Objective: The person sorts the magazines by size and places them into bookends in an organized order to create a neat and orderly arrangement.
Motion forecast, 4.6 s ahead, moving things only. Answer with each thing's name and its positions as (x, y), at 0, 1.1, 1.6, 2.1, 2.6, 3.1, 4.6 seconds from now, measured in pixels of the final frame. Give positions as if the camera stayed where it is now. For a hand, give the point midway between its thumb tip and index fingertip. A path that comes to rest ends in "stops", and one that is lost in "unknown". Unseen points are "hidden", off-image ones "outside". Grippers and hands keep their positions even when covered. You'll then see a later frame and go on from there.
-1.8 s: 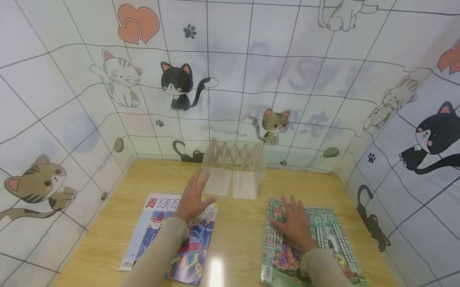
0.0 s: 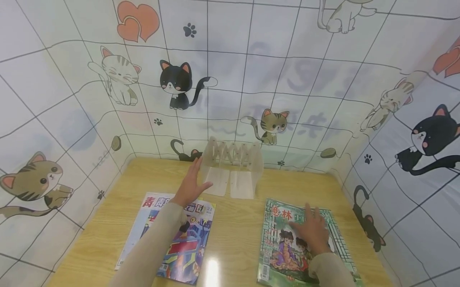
green illustrated magazine: (302, 242) (290, 244) (289, 244) (289, 244) (288, 242) (286, 236) (277, 211)
right hand: (301, 213) (312, 219) (315, 222) (316, 221) (316, 217) (314, 208) (311, 191)

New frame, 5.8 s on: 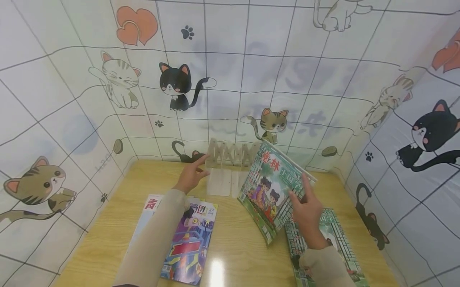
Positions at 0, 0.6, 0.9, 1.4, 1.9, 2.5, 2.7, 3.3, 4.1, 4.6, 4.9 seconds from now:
green illustrated magazine: (272, 190) (269, 185) (266, 181) (263, 178) (260, 173) (257, 171) (254, 170) (250, 165) (246, 164) stops
right hand: (300, 183) (293, 177) (287, 175) (282, 170) (277, 166) (270, 169) (265, 169) (259, 169) (250, 169) (248, 174) (248, 177)

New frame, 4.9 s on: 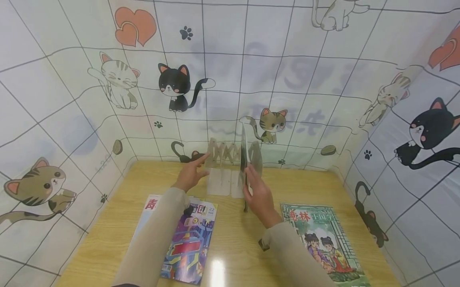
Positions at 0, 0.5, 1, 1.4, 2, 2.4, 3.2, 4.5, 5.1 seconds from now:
right hand: (248, 177) (253, 182) (262, 188) (267, 191) (275, 198) (280, 201) (291, 207) (306, 218) (319, 218)

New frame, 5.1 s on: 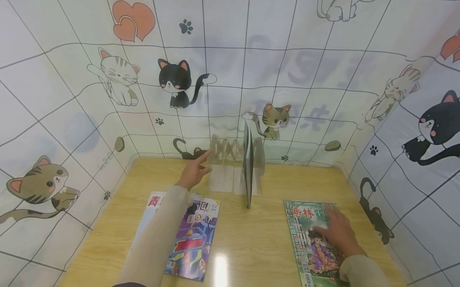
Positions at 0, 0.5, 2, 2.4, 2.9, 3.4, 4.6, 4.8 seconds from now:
green illustrated magazine: (322, 241) (321, 243) (315, 243) (317, 244) (315, 241) (312, 233) (303, 210) (301, 207)
right hand: (323, 216) (330, 217) (344, 219) (346, 216) (344, 209) (342, 203) (337, 187) (335, 185)

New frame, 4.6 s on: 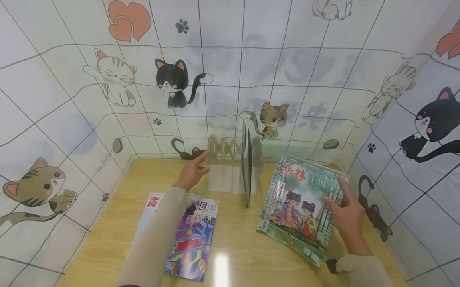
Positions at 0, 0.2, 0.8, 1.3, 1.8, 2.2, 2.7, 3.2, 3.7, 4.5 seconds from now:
green illustrated magazine: (301, 209) (299, 206) (293, 197) (288, 191) (282, 187) (277, 185) (272, 182) (274, 182) (274, 182) (265, 172)
right hand: (335, 185) (333, 184) (324, 181) (316, 180) (308, 178) (300, 175) (294, 175) (301, 182) (300, 183) (281, 175)

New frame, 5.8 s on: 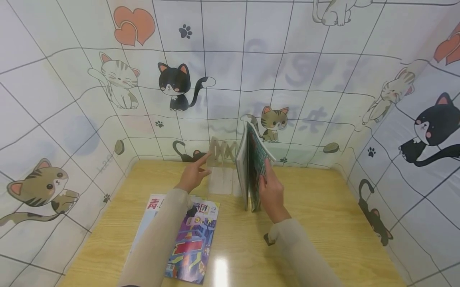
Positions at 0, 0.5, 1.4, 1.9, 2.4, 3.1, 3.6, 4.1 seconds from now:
left hand: (214, 162) (213, 162) (213, 163) (213, 162) (211, 163) (205, 180) (198, 193) (187, 203)
right hand: (266, 168) (264, 166) (258, 177) (269, 172) (269, 170) (265, 167) stops

